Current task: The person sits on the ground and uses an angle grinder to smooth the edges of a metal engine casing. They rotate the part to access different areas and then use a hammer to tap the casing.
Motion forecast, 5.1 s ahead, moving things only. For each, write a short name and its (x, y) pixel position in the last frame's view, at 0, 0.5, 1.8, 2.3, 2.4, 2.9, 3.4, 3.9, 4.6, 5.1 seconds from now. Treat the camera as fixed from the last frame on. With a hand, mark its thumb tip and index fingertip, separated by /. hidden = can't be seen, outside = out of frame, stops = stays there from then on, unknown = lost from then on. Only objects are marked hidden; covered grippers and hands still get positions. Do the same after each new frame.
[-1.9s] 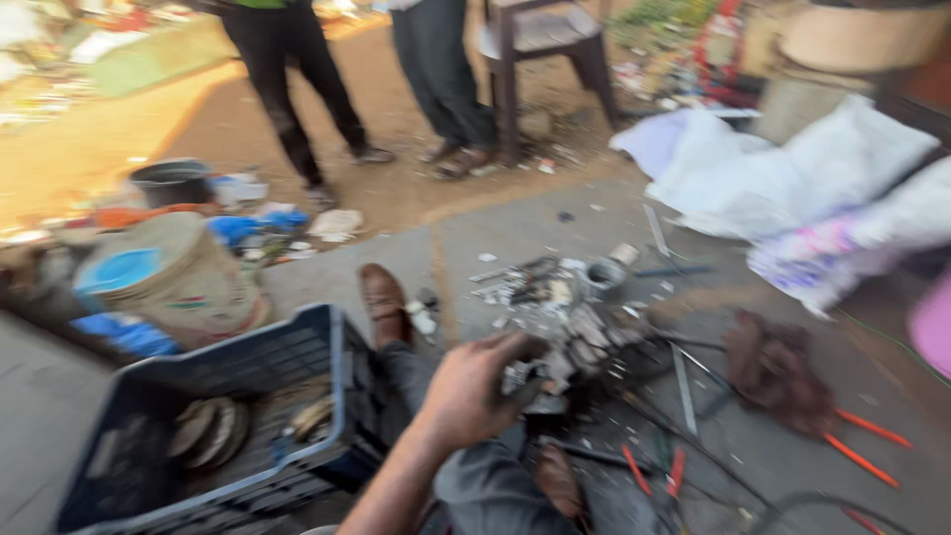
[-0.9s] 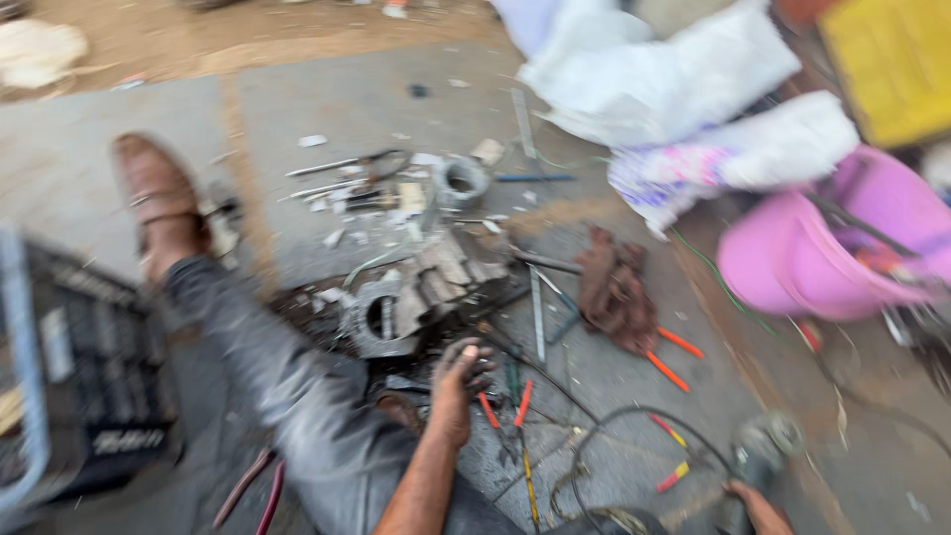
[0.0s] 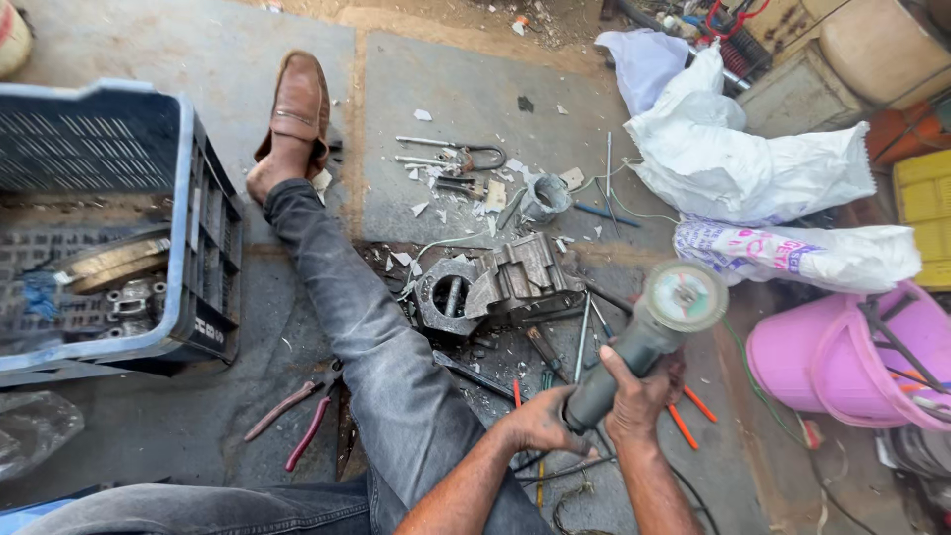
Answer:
angle grinder: (643, 342) (613, 333) (623, 279) (641, 355) (644, 369) (619, 352) (612, 340) (610, 403) (622, 429) (598, 396)
metal engine casing: (499, 285) (499, 285) (499, 285) (499, 285) (499, 285) (499, 285) (499, 285) (502, 273) (498, 260) (468, 265)
left hand: (592, 456)/(588, 392) (583, 433)/(585, 386) unknown
right hand: (601, 354)/(644, 321) (657, 342)/(612, 302) (605, 263)/(556, 257) (627, 296)/(576, 289) (639, 320)/(590, 311) (662, 348)/(619, 331) (595, 351)/(599, 344) (598, 410)/(599, 410) (609, 435)/(610, 436) (585, 401)/(587, 398)

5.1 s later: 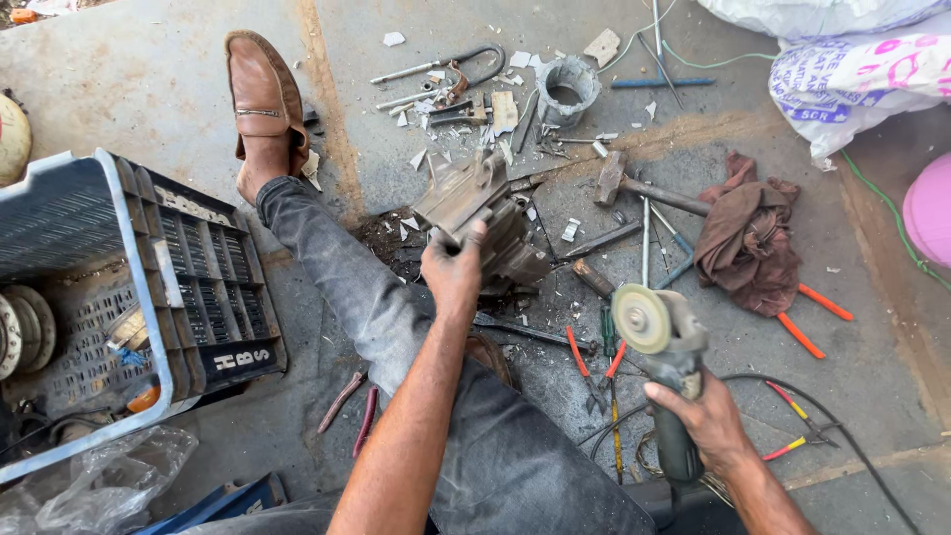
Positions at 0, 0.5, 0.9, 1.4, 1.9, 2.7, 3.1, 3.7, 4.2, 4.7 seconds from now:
angle grinder: (670, 377) (630, 362) (601, 343) (607, 299) (590, 298) (587, 297) (588, 295) (586, 293) stops
metal engine casing: (484, 226) (462, 231) (437, 232) (363, 257) (316, 271) (294, 287) (293, 288) (280, 290) (269, 298) (249, 313)
left hand: (472, 222)/(461, 245) (435, 225)/(421, 226) (435, 210)/(406, 227) (469, 216)/(434, 225) (454, 216)/(434, 232) (451, 217)/(432, 230) (453, 216)/(432, 229) (449, 215)/(429, 227) stops
right hand: (651, 390)/(658, 374) (606, 380)/(627, 354) (578, 361)/(602, 332) (582, 316)/(611, 287) (571, 315)/(598, 281) (567, 315)/(595, 281) (567, 314)/(596, 279) (566, 312)/(594, 276) (565, 310)/(594, 272) (564, 307)/(595, 268)

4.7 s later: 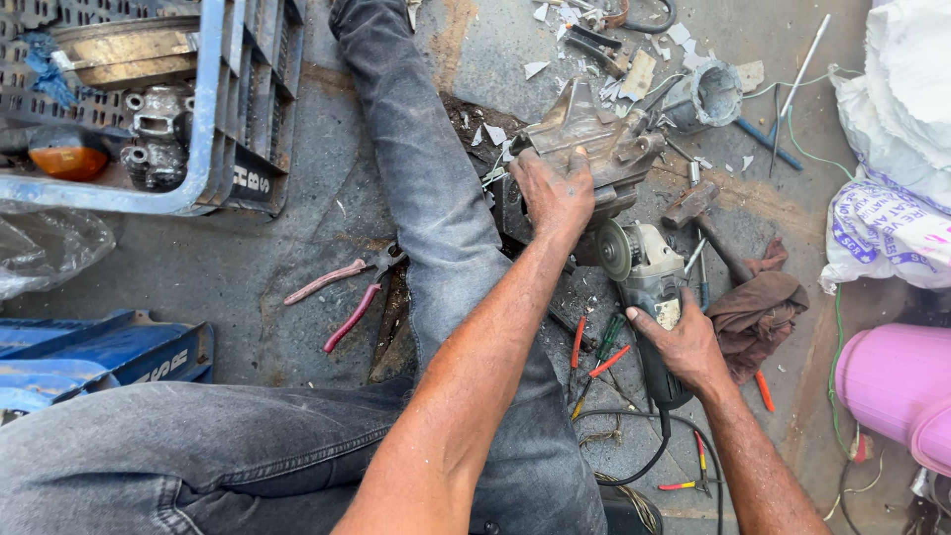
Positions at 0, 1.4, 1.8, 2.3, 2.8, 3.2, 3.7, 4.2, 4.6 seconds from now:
angle grinder: (655, 303) (662, 295) (662, 295) (660, 294) (659, 292) (661, 290) (660, 286) stops
metal engine casing: (582, 163) (584, 156) (585, 156) (584, 156) (583, 153) (584, 151) (582, 149) (580, 142) (579, 141)
left hand: (580, 154)/(541, 155) (583, 146)/(546, 148) (585, 145)/(547, 148) (584, 145)/(547, 149) (583, 142)/(545, 146) (585, 141)/(544, 143) (584, 137)/(544, 141) stops
right hand: (631, 312)/(665, 291) (637, 307)/(669, 286) (638, 307)/(670, 285) (635, 306)/(673, 281) (634, 305)/(670, 281) (634, 303)/(673, 276) (633, 301)/(673, 273) (634, 296)/(666, 269) (633, 296)/(662, 268)

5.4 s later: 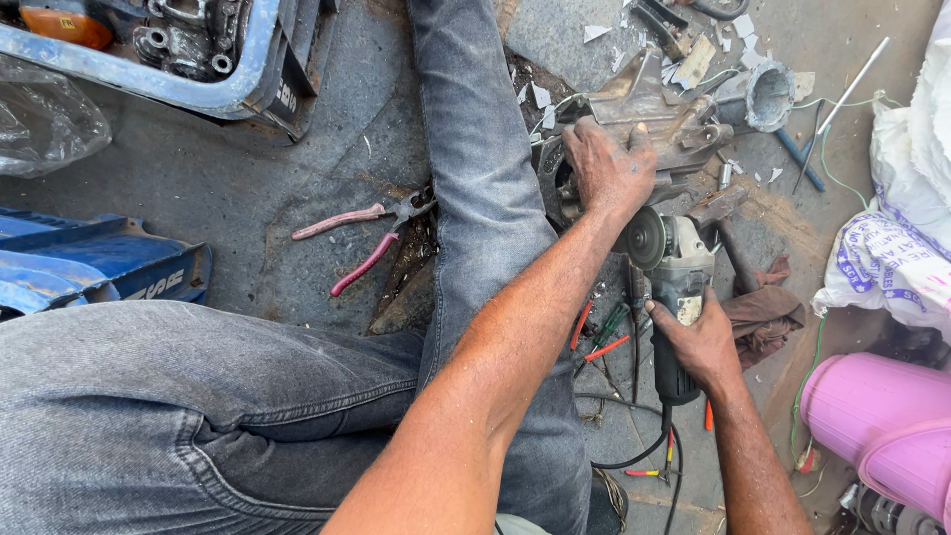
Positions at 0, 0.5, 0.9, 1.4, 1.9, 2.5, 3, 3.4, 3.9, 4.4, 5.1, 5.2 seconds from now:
angle grinder: (678, 299) (678, 298) (682, 295) (680, 291) (678, 289) (677, 285) stops
metal engine casing: (636, 143) (639, 141) (641, 138) (639, 135) (639, 133) (638, 130) stops

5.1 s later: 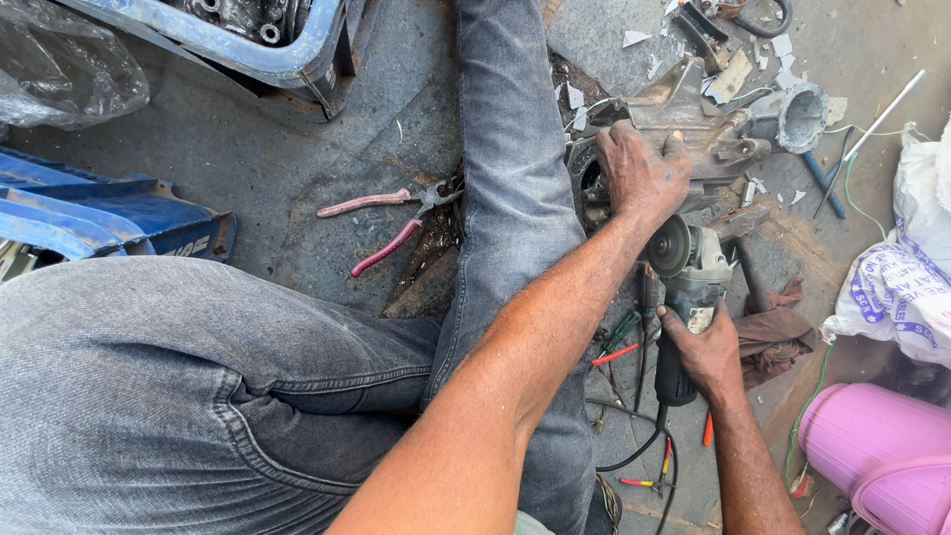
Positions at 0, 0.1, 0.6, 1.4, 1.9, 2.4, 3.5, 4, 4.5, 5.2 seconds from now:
angle grinder: (688, 305) (689, 305) (686, 304) (698, 343) (686, 411) (648, 413) (650, 401) (639, 416) (639, 420) (665, 409)
metal engine casing: (670, 150) (671, 150) (670, 149) (653, 163) (646, 183) (639, 205) (644, 210) (685, 233) (657, 228) (657, 225)
left hand: (677, 145)/(634, 135) (677, 147)/(634, 136) (676, 142)/(633, 135) (662, 155)/(621, 149) (653, 162)/(603, 139) (650, 167)/(617, 154) (642, 167)/(614, 139) (736, 235)/(728, 155) (684, 175)/(697, 117) (675, 173)/(643, 139)
right hand: (662, 313)/(688, 298) (661, 314)/(687, 298) (659, 313)/(686, 297) (674, 356)/(692, 342) (655, 426)/(670, 410) (630, 426)/(648, 403) (633, 409)/(648, 388) (625, 426)/(640, 408) (625, 431)/(632, 416) (645, 420)/(658, 399)

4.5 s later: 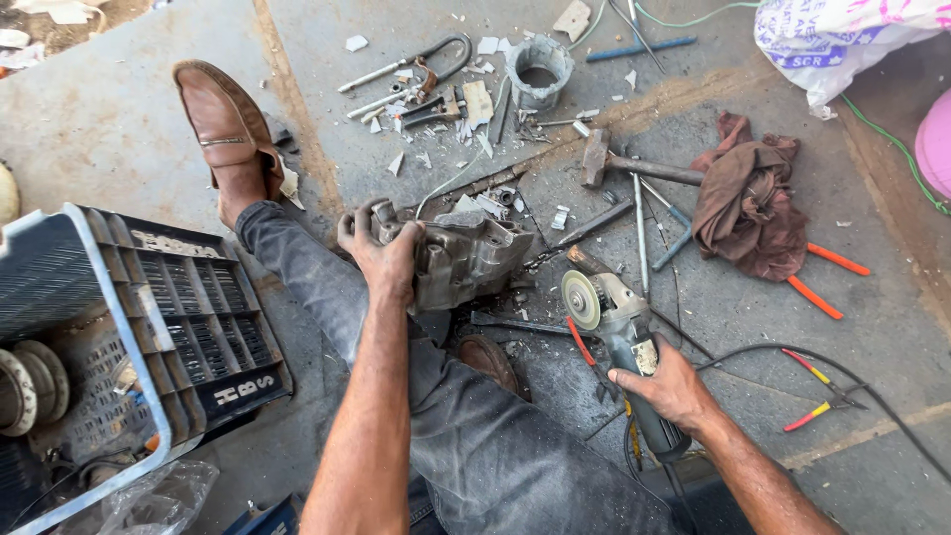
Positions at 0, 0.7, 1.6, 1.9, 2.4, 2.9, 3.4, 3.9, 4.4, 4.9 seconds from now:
angle grinder: (629, 349) (623, 329) (622, 327) (621, 323) (617, 322) (620, 314) (607, 309) (603, 304) (599, 300) (601, 296)
metal engine casing: (453, 257) (449, 258) (448, 256) (448, 238) (449, 247) (448, 258) stops
left hand: (418, 224)/(380, 196) (404, 239)/(379, 239) (407, 241)/(390, 253) (427, 257)/(409, 265) (418, 256)/(389, 271) (420, 255)/(376, 268) (472, 251)/(460, 264) (470, 265)/(467, 265) stops
right hand: (612, 377)/(631, 345) (605, 361)/(624, 320) (603, 357)/(625, 319) (600, 353)/(624, 313) (600, 354)/(626, 310) (602, 345)/(628, 298) (587, 340)/(618, 292) (581, 334)/(616, 285) (578, 329)/(611, 280) (579, 326)/(611, 279)

